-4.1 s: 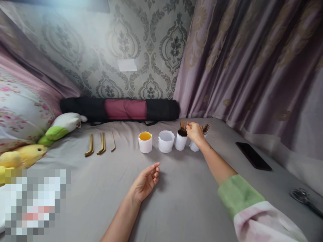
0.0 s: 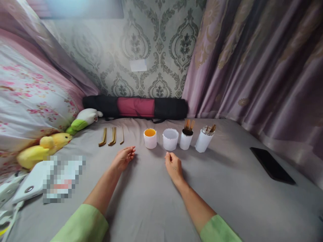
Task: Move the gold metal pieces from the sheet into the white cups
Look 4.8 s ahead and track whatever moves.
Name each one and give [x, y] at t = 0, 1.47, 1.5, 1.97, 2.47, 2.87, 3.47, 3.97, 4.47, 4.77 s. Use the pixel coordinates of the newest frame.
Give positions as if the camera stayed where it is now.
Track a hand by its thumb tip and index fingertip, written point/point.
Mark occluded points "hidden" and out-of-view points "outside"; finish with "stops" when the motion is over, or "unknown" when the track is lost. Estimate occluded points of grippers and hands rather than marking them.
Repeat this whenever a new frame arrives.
bent gold metal strip: [123, 135] [123, 135] [123, 135] [123, 135] [125, 136] [126, 138] [130, 147] [135, 154] [141, 154] [147, 151]

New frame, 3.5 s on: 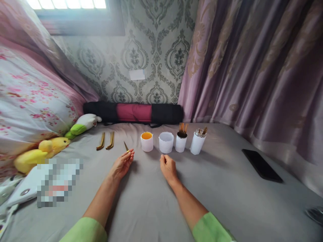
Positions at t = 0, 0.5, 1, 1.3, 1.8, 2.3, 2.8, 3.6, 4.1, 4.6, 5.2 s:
bent gold metal strip: [127, 148] [132, 153] [137, 153] [142, 150] [151, 154] [154, 156] [153, 160] stops
left hand: [131, 154]/[132, 150] [141, 160]/[142, 156] [146, 165]/[148, 161] [148, 168]/[151, 163] [151, 171]/[156, 166] [151, 172]/[156, 169] [151, 172]/[155, 172] [152, 174]/[156, 175] [154, 175]/[157, 173] [152, 173]/[155, 171] [152, 176]/[156, 171]
right hand: [162, 156]/[160, 162] [162, 157]/[160, 163] [161, 156]/[158, 162] [159, 157]/[156, 161] [158, 157]/[155, 159] [159, 155]/[155, 158] [158, 156]/[155, 158] [156, 158]/[155, 159] [156, 158]/[156, 159] [156, 157]/[156, 159] [158, 157]/[158, 157]

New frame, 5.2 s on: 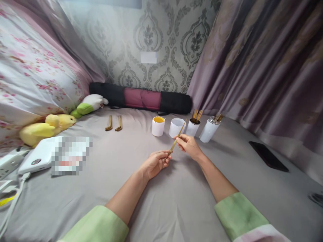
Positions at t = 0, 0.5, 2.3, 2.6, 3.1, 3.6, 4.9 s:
bent gold metal strip: [178, 138] [179, 140] [216, 112] [212, 111] [208, 113] [203, 116] [199, 118]
left hand: [169, 156]/[172, 153] [170, 157]/[172, 153] [166, 150]/[168, 149] stops
right hand: [176, 138]/[174, 139] [189, 122]/[187, 126] [242, 93]/[235, 101] [231, 93]/[227, 99] [218, 100]/[215, 104] [210, 105]/[207, 110] [203, 113]/[201, 116]

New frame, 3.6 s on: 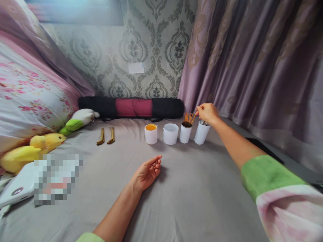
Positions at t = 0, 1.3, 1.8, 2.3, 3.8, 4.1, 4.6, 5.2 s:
right hand: [198, 108]/[196, 112] [193, 116]/[192, 119] [193, 117]/[191, 119] [191, 118]/[189, 121] [200, 115]/[195, 119] [195, 117]/[193, 120] [181, 128]/[179, 131] [159, 142]/[158, 149]

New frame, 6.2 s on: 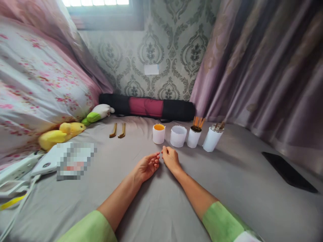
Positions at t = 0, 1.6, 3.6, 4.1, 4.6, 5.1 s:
bent gold metal strip: hidden hidden [123, 129] [124, 129] [125, 129] [129, 131]

